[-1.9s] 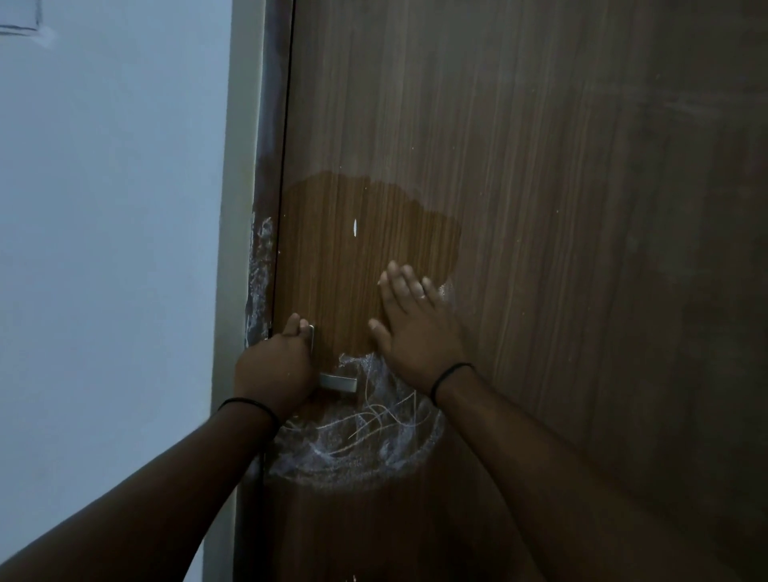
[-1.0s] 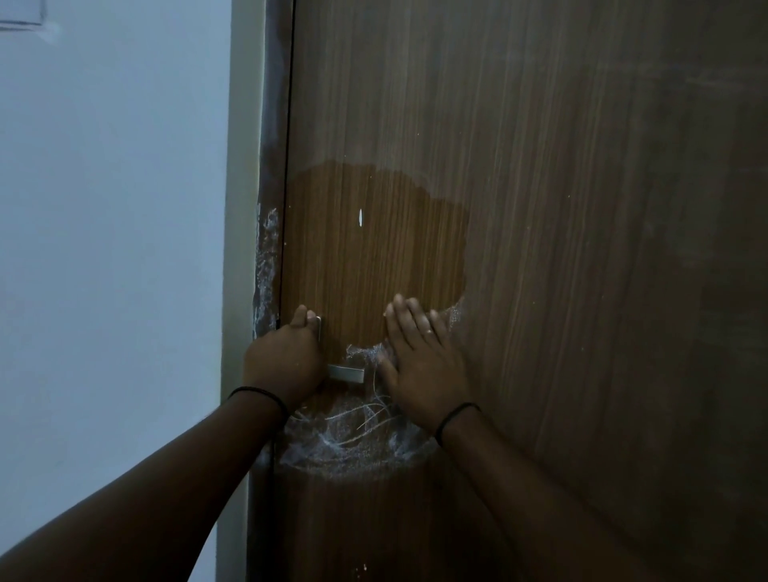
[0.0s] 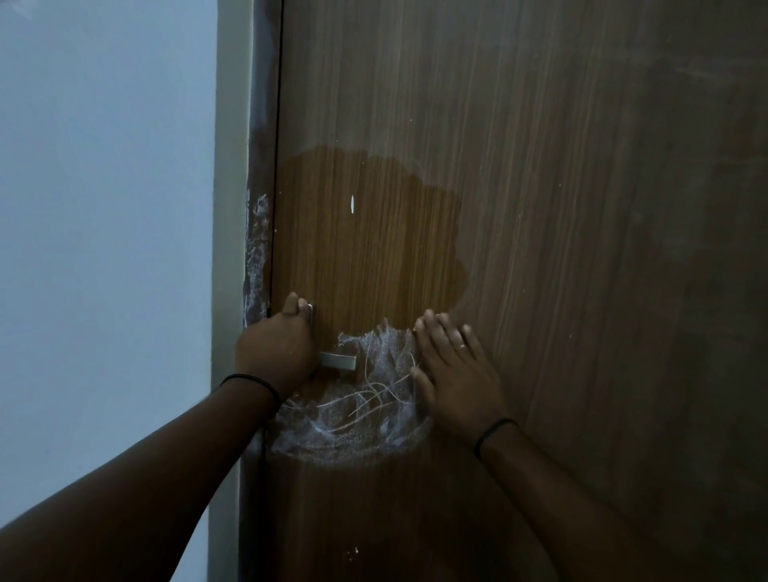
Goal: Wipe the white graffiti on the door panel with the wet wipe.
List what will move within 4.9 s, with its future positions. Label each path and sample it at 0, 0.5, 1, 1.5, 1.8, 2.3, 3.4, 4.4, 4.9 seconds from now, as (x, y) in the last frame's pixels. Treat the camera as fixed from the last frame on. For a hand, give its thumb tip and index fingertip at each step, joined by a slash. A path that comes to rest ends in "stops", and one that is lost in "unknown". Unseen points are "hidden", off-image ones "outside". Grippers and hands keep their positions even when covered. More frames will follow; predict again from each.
right hand: (416, 365)/(426, 322) (408, 360)/(421, 316) (426, 316)/(440, 272) (420, 355)/(440, 312) (367, 208)/(395, 168) (381, 289)/(388, 247) (357, 355)/(348, 313) (323, 428)/(327, 376) (328, 429)/(330, 378)

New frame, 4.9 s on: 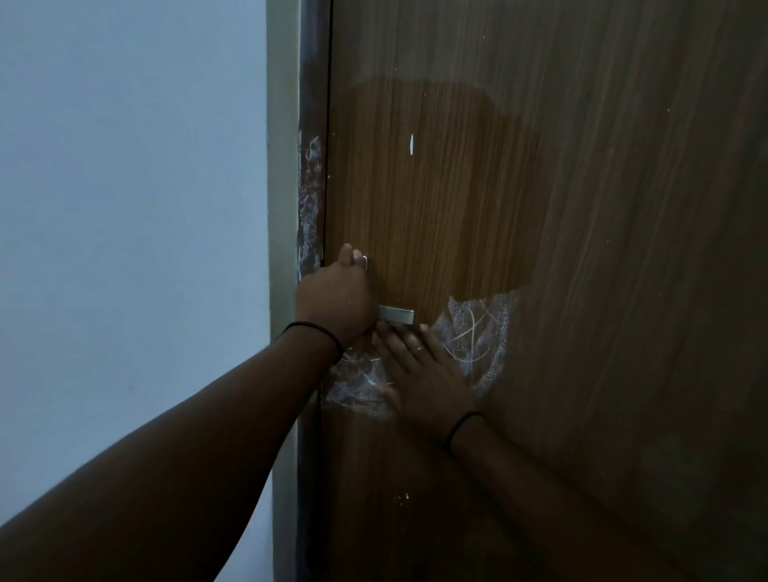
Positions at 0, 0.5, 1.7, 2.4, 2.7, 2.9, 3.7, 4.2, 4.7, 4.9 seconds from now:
right hand: (382, 383)/(384, 333) (384, 382)/(389, 332) (417, 342)/(438, 292) (479, 322)/(507, 278) (467, 357)/(488, 312) (469, 317)/(502, 275) (480, 371)/(501, 327) (472, 368)/(499, 325) (448, 378)/(475, 332) (452, 424)/(466, 376)

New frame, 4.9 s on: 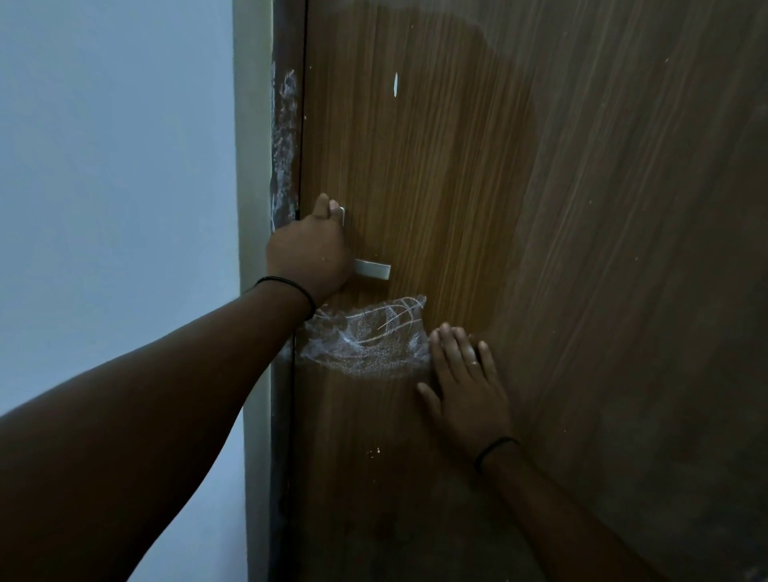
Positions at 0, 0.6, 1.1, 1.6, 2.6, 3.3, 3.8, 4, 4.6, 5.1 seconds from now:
left hand: (333, 237)/(329, 197) (335, 232)/(332, 197) (335, 228)/(333, 199) (335, 226)/(332, 197) (333, 227)/(331, 194) (332, 228)/(331, 197) (336, 252)/(330, 209) (354, 290)/(354, 249) (338, 448)/(341, 395) (334, 434)/(342, 388)
right hand: (424, 382)/(441, 336) (433, 347)/(456, 305) (424, 335)/(440, 292) (396, 323)/(420, 280) (398, 344)/(419, 300) (426, 394)/(435, 350) (437, 402)/(446, 358) (410, 383)/(431, 337) (392, 404)/(402, 357) (392, 417)/(390, 371)

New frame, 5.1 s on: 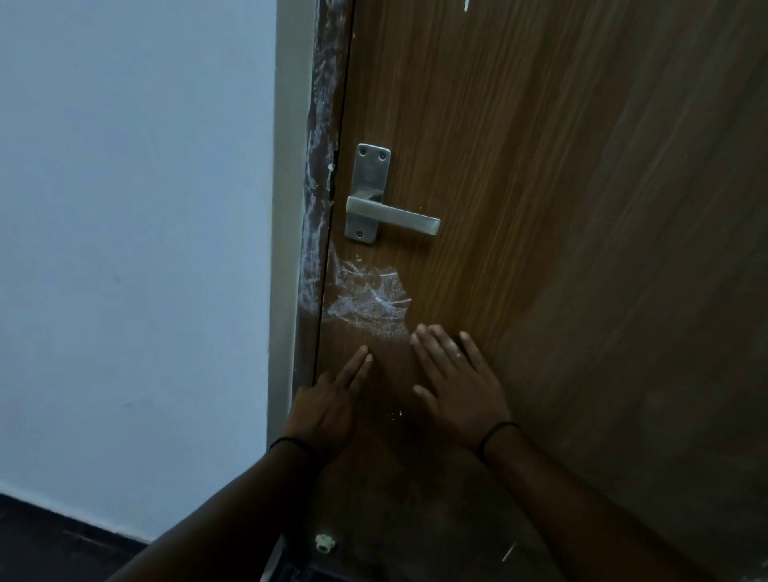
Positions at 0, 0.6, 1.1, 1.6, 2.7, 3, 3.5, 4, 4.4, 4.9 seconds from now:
left hand: (360, 394)/(370, 348) (355, 394)/(362, 349) (352, 389)/(357, 344) (352, 392)/(358, 347) (339, 399)/(344, 353) (337, 398)/(342, 352) (326, 398)/(334, 354) (325, 413)/(334, 369) stops
right hand: (420, 382)/(422, 335) (413, 358)/(424, 311) (394, 351)/(401, 303) (387, 323)/(393, 278) (352, 327)/(357, 282) (331, 306)/(337, 259) (322, 302)/(325, 254) (316, 287)/(327, 236) (356, 329)/(361, 284) (350, 334)/(353, 290)

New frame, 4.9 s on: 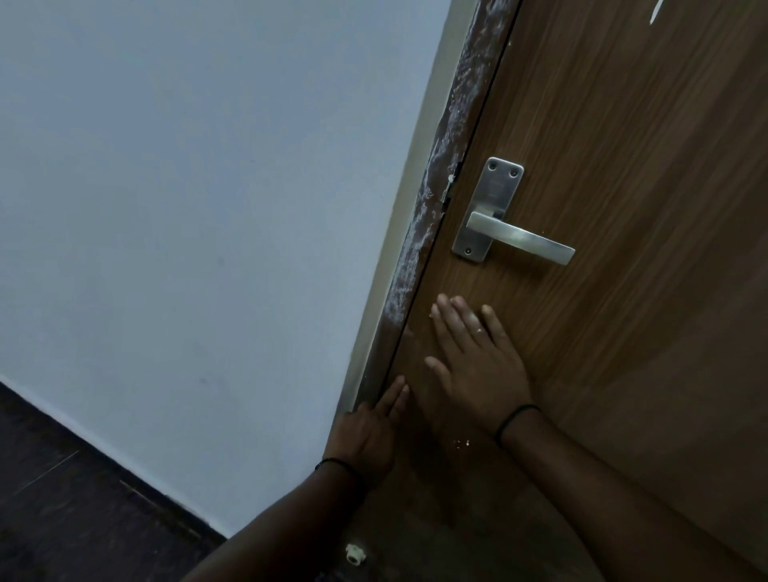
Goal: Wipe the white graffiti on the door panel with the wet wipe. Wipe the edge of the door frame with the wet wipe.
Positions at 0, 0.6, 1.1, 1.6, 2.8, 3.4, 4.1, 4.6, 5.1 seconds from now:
white wet wipe: hidden hidden hidden (524, 337) (463, 299) outside (457, 84) (458, 126) (446, 116)
left hand: (398, 426)/(409, 380) (389, 423)/(400, 380) (412, 422)/(420, 375) (419, 401)/(419, 381) (453, 293)/(464, 289) (461, 317)/(471, 266) (443, 328)/(468, 276) stops
right hand: (435, 353)/(443, 307) (401, 366)/(404, 323) (465, 373)/(447, 338) (532, 352)/(520, 343) (469, 291)/(464, 292) outside (475, 85)/(469, 90) (467, 133)/(471, 137) (466, 116)/(456, 123)

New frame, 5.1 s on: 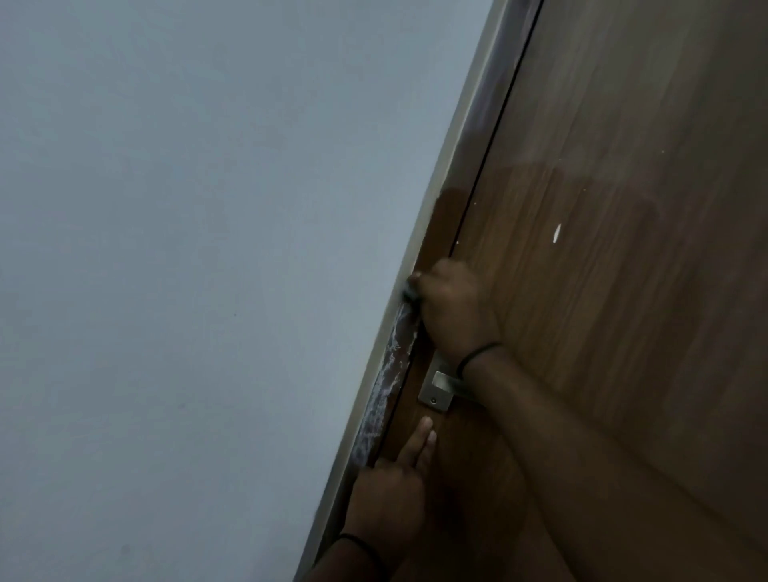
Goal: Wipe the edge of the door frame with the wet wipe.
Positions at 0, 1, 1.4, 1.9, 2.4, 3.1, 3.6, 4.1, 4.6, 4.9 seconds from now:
white wet wipe: (410, 289) (412, 321) (410, 324) (407, 336) (405, 307) (378, 478) (365, 427) (354, 444) (361, 419) (391, 331)
left hand: (411, 478)/(433, 424) (418, 471)/(434, 423) (411, 475)/(432, 423) (408, 453)/(424, 402) (389, 493)/(409, 440) (340, 578)/outside (342, 572)/(365, 512) (340, 580)/(359, 519) (346, 580)/(362, 517) (362, 564)/(377, 501)
right hand: (427, 291)/(419, 295) (432, 315)/(420, 317) (428, 317)/(421, 319) (421, 325)/(414, 321) (442, 306)/(425, 306) (386, 483)/(383, 479) (379, 432)/(374, 431) (364, 445)/(361, 441) (380, 415)/(370, 415) (411, 331)/(403, 319)

